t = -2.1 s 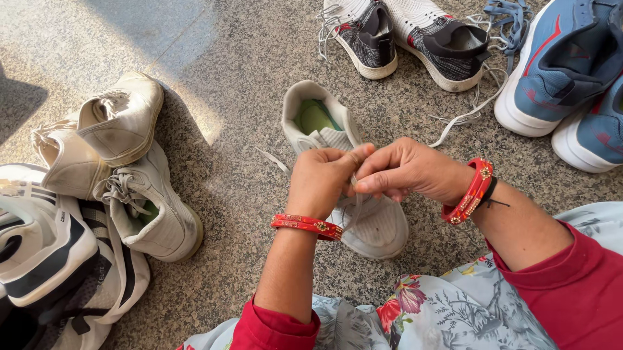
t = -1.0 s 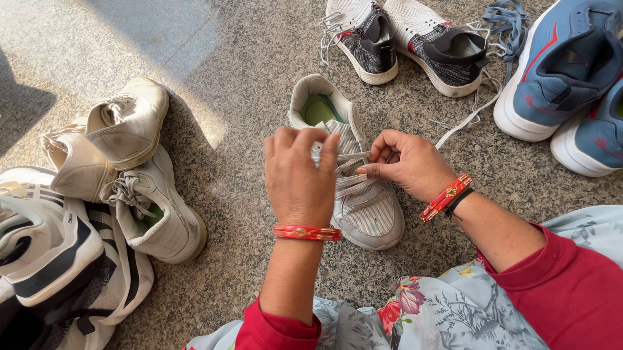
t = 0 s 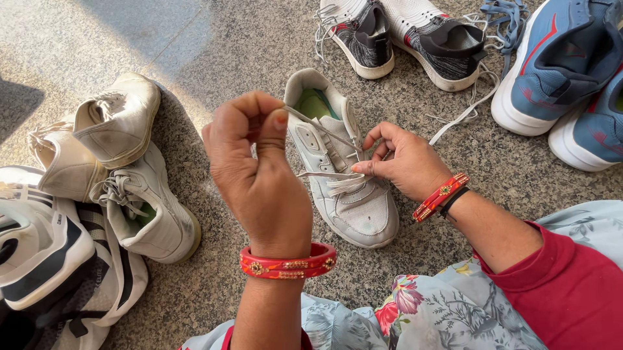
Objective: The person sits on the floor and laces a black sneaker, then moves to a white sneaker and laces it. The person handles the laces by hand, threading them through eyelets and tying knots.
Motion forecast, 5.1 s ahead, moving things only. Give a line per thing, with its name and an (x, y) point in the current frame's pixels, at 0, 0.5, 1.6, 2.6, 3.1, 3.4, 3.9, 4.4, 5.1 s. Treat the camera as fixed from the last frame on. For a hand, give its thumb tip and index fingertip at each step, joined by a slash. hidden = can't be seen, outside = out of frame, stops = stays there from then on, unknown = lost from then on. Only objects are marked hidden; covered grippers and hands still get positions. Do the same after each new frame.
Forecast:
white shoelace: (336, 141) (375, 156) (357, 173) (364, 173) (363, 170) (356, 163) (366, 167) (358, 165) (358, 175)
left hand: (282, 112)/(280, 113) (357, 161)/(357, 151) (331, 162)/(328, 164) (353, 181)/(351, 178) (350, 180)/(345, 177) (339, 170)/(339, 173) (362, 169)/(363, 164) (345, 171)/(348, 170) (317, 151)/(316, 148)
right hand: (356, 169)/(368, 150) (361, 162)/(363, 150) (369, 169)/(377, 161) (370, 168)/(369, 167) (361, 201)/(382, 158) (358, 204)/(376, 156) (351, 198)/(354, 145) (354, 184)/(369, 132) (402, 151)/(379, 150)

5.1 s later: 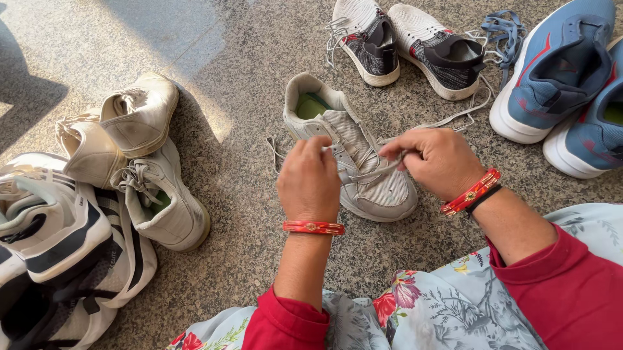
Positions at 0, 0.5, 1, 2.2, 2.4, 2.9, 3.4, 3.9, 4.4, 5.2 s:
white shoelace: (365, 173) (373, 156) (376, 153) (369, 157) (373, 159) (345, 154) (364, 158) (349, 154) (340, 150) (355, 156)
left hand: (328, 148)/(326, 147) (375, 157)/(366, 157) (371, 151)/(363, 152) (365, 157)/(355, 155) (366, 160)/(361, 161) (321, 155)/(312, 146) (350, 150)/(342, 140) (321, 144)/(316, 129) (303, 141)/(294, 137) (332, 142)/(327, 141)
right hand: (407, 153)/(385, 151) (374, 148)/(384, 144) (379, 145)/(386, 145) (372, 158)/(374, 132) (366, 161)/(368, 124) (372, 160)/(364, 151) (376, 158)/(365, 144) stops

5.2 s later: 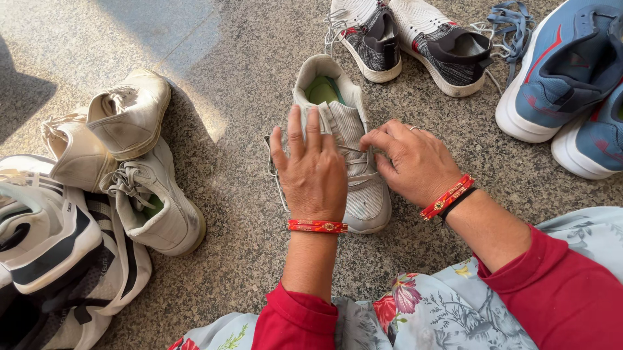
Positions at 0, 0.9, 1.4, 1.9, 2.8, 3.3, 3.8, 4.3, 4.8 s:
light grey sneaker with green insole: (343, 144) (336, 144) (335, 143) (334, 145) (354, 147) (352, 144) (353, 143) (349, 144) (366, 126)
white shoelace: (353, 156) (356, 162) (357, 167) (335, 180) (340, 177) (370, 177) (367, 167) (346, 172) (369, 116)
left hand: (330, 142)/(324, 140) (341, 155)/(342, 155) (330, 145)/(326, 139) (302, 155)/(305, 150) (230, 172)/(221, 147) (357, 179)/(348, 173) (361, 176)/(353, 173) (319, 154)/(311, 142) (272, 160)/(267, 156)
right hand: (378, 158)/(367, 145) (380, 159)/(353, 150) (371, 155)/(358, 149) (355, 190)/(359, 174) (396, 157)/(391, 141) (384, 195)/(396, 187) (381, 177)/(380, 163) (367, 187)/(359, 169) (472, 69)/(480, 90)

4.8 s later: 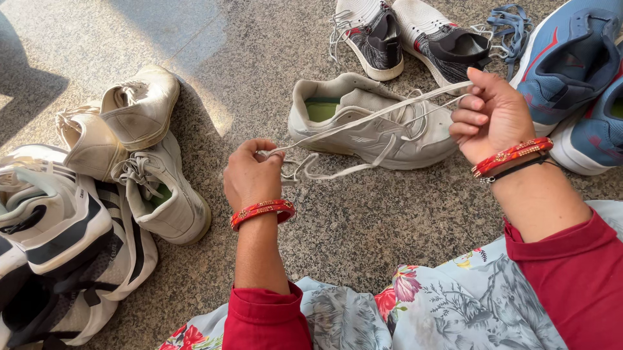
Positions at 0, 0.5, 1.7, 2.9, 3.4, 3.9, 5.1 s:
light grey sneaker with green insole: (372, 124) (372, 123) (353, 151) (355, 152) (350, 149) stops
white shoelace: (375, 115) (395, 137) (376, 161) (372, 136) (351, 152) (355, 151) (372, 160)
left hand: (280, 155)/(275, 151) (312, 119)/(321, 122) (363, 179)/(359, 175) (355, 190)/(358, 174) (350, 167)/(349, 166) (349, 155)/(355, 129) (346, 163)/(346, 151)
right hand: (476, 71)/(483, 92) (451, 94)/(454, 99) (381, 196)/(387, 154) (406, 120)/(402, 124) (361, 199)/(363, 147) (358, 184)/(361, 163) (369, 167)/(364, 165)

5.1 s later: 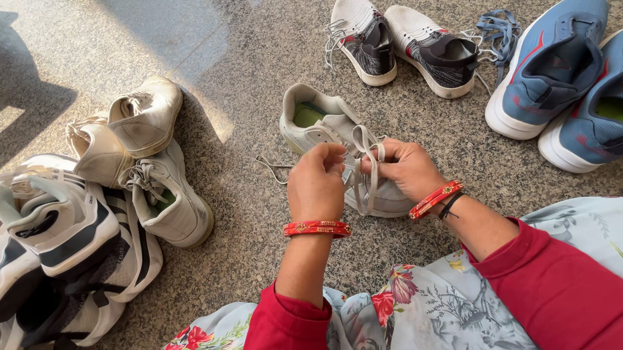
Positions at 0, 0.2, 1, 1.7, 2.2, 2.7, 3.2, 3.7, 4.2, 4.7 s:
white shoelace: (368, 160) (370, 159) (359, 142) (348, 161) (372, 156) (407, 136) (371, 153) (360, 150) (374, 156) (341, 150)
left hand: (343, 164)/(343, 152) (360, 178)/(354, 169) (353, 152)/(351, 143) (347, 161)/(346, 161) (357, 167)/(357, 149) (355, 168)/(356, 150) (364, 161)/(359, 154) (349, 154)/(341, 154) (363, 157)/(358, 144) (310, 143)/(309, 140)
right hand: (365, 168)/(360, 166) (374, 153)/(368, 155) (364, 170)/(368, 168) (362, 187)/(364, 166) (364, 181)/(357, 177) (460, 100)/(482, 78) (372, 149)/(380, 140) (372, 148)/(379, 136) (369, 158)/(374, 145) (368, 159)/(375, 149)

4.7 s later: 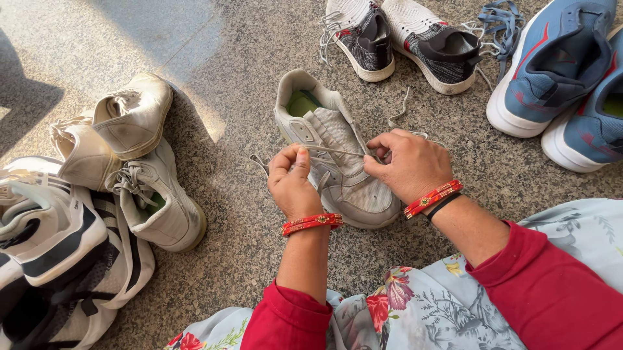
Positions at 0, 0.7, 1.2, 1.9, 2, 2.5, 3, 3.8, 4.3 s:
white shoelace: (336, 151) (359, 157) (341, 158) (329, 147) (315, 148) (368, 158) (317, 151) (331, 148) (368, 154)
left hand: (304, 143)/(303, 140) (347, 156)/(348, 156) (298, 151)/(289, 130) (284, 136)/(281, 138) (254, 137)/(250, 138) (358, 157)/(352, 150) (258, 140)/(247, 134) (290, 143)/(283, 139) (359, 157)/(350, 149)

